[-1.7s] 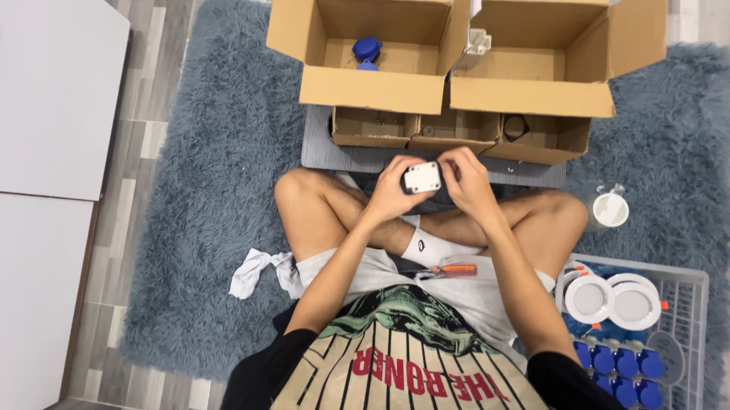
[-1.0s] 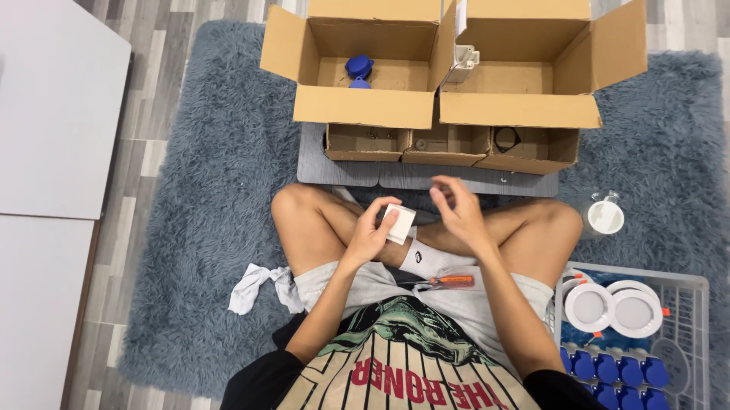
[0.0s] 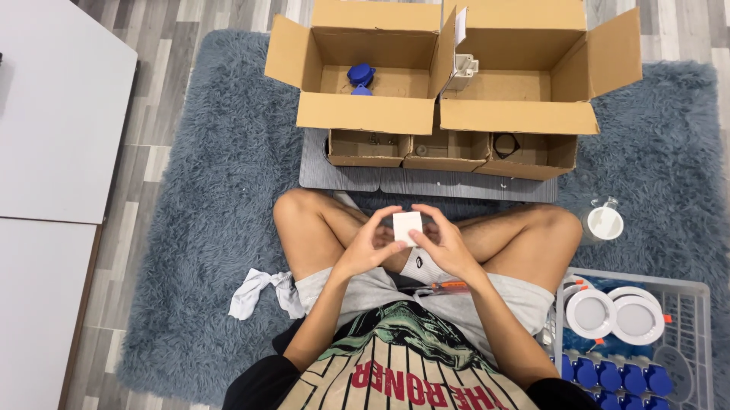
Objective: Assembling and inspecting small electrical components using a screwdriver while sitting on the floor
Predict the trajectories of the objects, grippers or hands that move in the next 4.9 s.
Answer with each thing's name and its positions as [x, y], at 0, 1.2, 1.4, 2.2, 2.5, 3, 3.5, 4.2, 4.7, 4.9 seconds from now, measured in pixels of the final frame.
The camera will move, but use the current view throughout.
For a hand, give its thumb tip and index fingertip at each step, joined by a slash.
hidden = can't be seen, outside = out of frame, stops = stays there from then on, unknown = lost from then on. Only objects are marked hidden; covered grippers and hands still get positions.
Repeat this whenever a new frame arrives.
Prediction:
white square socket housing: [407, 228] [416, 233] [417, 234] [419, 232] [427, 224] [407, 243] [415, 237] [420, 246] stops
left hand: [404, 246]/[398, 210] [379, 325]/[383, 299] [357, 379]/[381, 379] [383, 354]/[391, 345] [389, 254]/[395, 253] [408, 242]/[413, 223] [420, 257]/[415, 220] [409, 247]/[413, 223] [421, 253]/[421, 223] [422, 261]/[420, 225]
right hand: [413, 235]/[414, 208] [423, 237]/[420, 212] [424, 240]/[420, 214] [426, 241]/[425, 211] [427, 241]/[435, 203] [411, 264]/[413, 227] [426, 247]/[422, 222] [422, 262]/[426, 228] [431, 243]/[428, 214] [429, 247]/[425, 222]

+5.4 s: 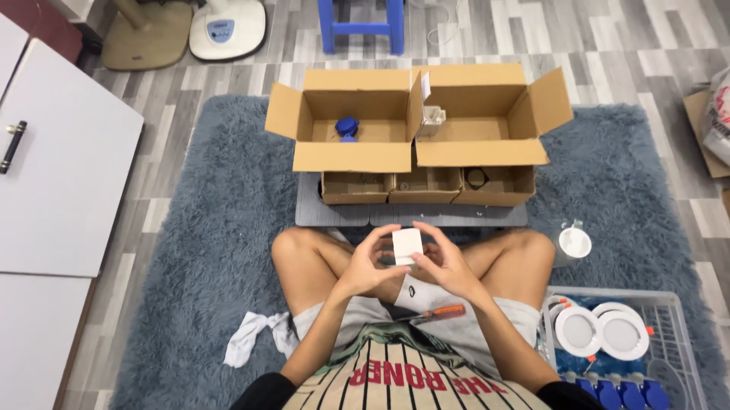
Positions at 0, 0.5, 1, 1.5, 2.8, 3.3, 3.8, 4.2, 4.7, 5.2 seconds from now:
white square socket housing: [407, 245] [407, 193] [449, 92] [440, 92] [423, 92] stops
white socket with blue cap: hidden hidden hidden hidden hidden hidden [620, 368] [545, 210] [390, 197] [386, 189]
left hand: [411, 273]/[400, 227] [404, 225]/[392, 187] [330, 209]/[321, 195] [302, 224]/[277, 210] [268, 241]/[290, 236] [288, 194]/[278, 192] [285, 196]/[275, 195] [317, 213]/[307, 203] [389, 210]/[388, 188] [382, 193]/[383, 182]
right hand: [414, 257]/[415, 225] [413, 207]/[413, 171] [449, 105]/[455, 83] [433, 90]/[451, 63] [614, 354]/[649, 361] unknown

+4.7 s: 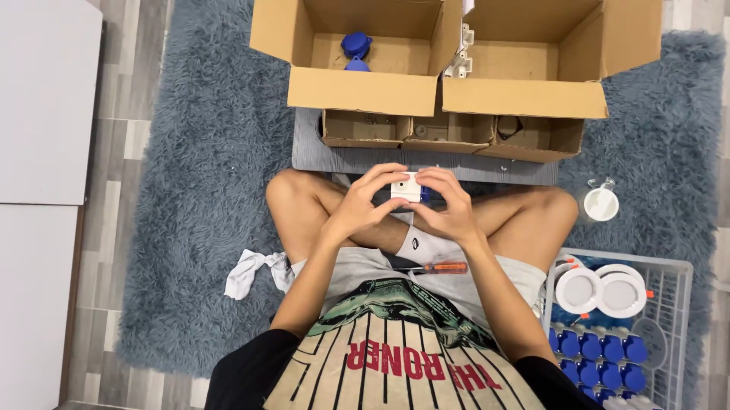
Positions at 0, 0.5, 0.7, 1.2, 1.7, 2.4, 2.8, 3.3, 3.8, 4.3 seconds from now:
white socket with blue cap: [409, 187] [406, 177] [402, 173] [405, 170] [405, 169] [405, 169] [404, 170] [404, 168] [407, 171] [416, 174]
small white plastic nut: [392, 187] [388, 177] [385, 173] [387, 171] [390, 169] [390, 168] [388, 170] [389, 168] hidden hidden
left hand: [407, 202]/[408, 178] [401, 180]/[404, 168] [398, 177]/[400, 165] [398, 171]/[405, 161] [408, 167]/[396, 164] [399, 171]/[399, 161] [404, 171]/[403, 159] [410, 167]/[391, 164] [405, 166]/[407, 159] [440, 142]/[434, 142]
right hand: [406, 200]/[417, 179] [409, 190]/[423, 164] [420, 189]/[430, 167] [447, 182]/[453, 169] [399, 184]/[411, 154] stops

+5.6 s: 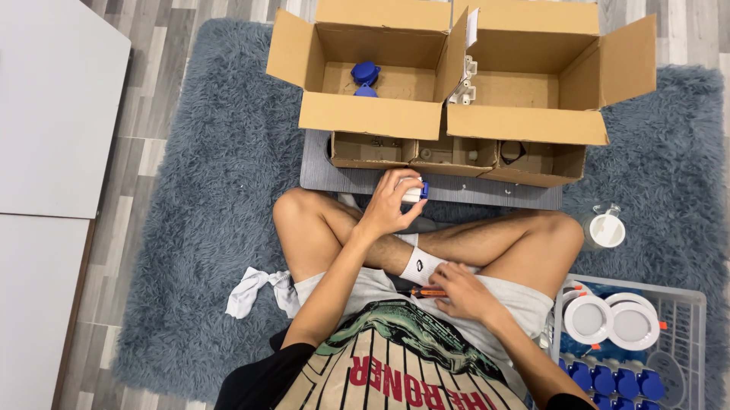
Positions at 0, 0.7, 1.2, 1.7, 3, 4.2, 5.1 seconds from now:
orange-handled screwdriver: [424, 293] [462, 276] [501, 227] [494, 219] stops
right hand: [439, 303]/[433, 284] [473, 278]/[469, 273] [538, 235]/[532, 227] [528, 223]/[522, 217] [515, 212]/[510, 206] [519, 208]/[506, 209] [513, 217]/[514, 208]

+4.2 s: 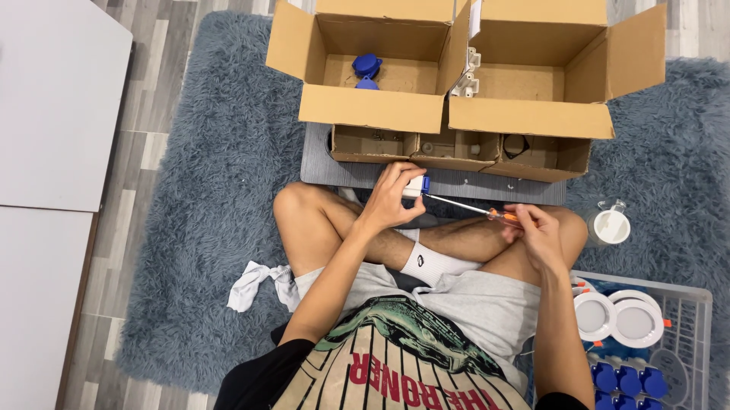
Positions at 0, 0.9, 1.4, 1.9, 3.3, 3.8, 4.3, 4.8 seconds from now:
orange-handled screwdriver: [493, 213] [496, 213] [496, 214] [495, 212] [502, 215] [507, 211] stops
left hand: [419, 199]/[425, 171] [421, 200]/[426, 173] [421, 200]/[426, 174] [422, 201]/[427, 174] [424, 196]/[425, 168] [413, 171]/[418, 171] [417, 196]/[420, 175] [416, 204]/[428, 180]
right hand: [521, 206]/[508, 207] [515, 215]/[516, 206] [516, 211]/[514, 204] [520, 205]/[512, 207] [525, 217]/[519, 211] [538, 215]/[530, 207] [530, 223]/[529, 209] [544, 215]/[535, 209]

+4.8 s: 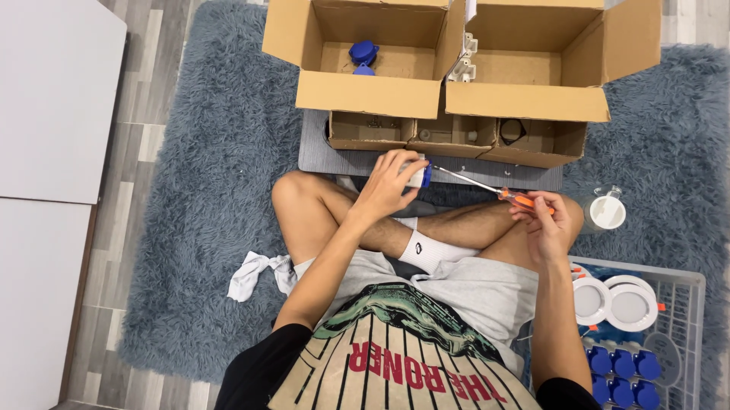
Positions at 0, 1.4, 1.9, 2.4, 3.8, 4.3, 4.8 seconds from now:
orange-handled screwdriver: [502, 192] [494, 199] stops
left hand: [414, 188]/[426, 163] [424, 181]/[424, 175] [425, 182]/[424, 174] [426, 179]/[429, 170] [419, 186]/[426, 171] stops
right hand: [541, 198]/[533, 192] [530, 201]/[521, 196] [531, 200]/[518, 199] [513, 208]/[513, 195] [512, 203]/[509, 196] [512, 210]/[508, 201] [516, 200]/[509, 198]

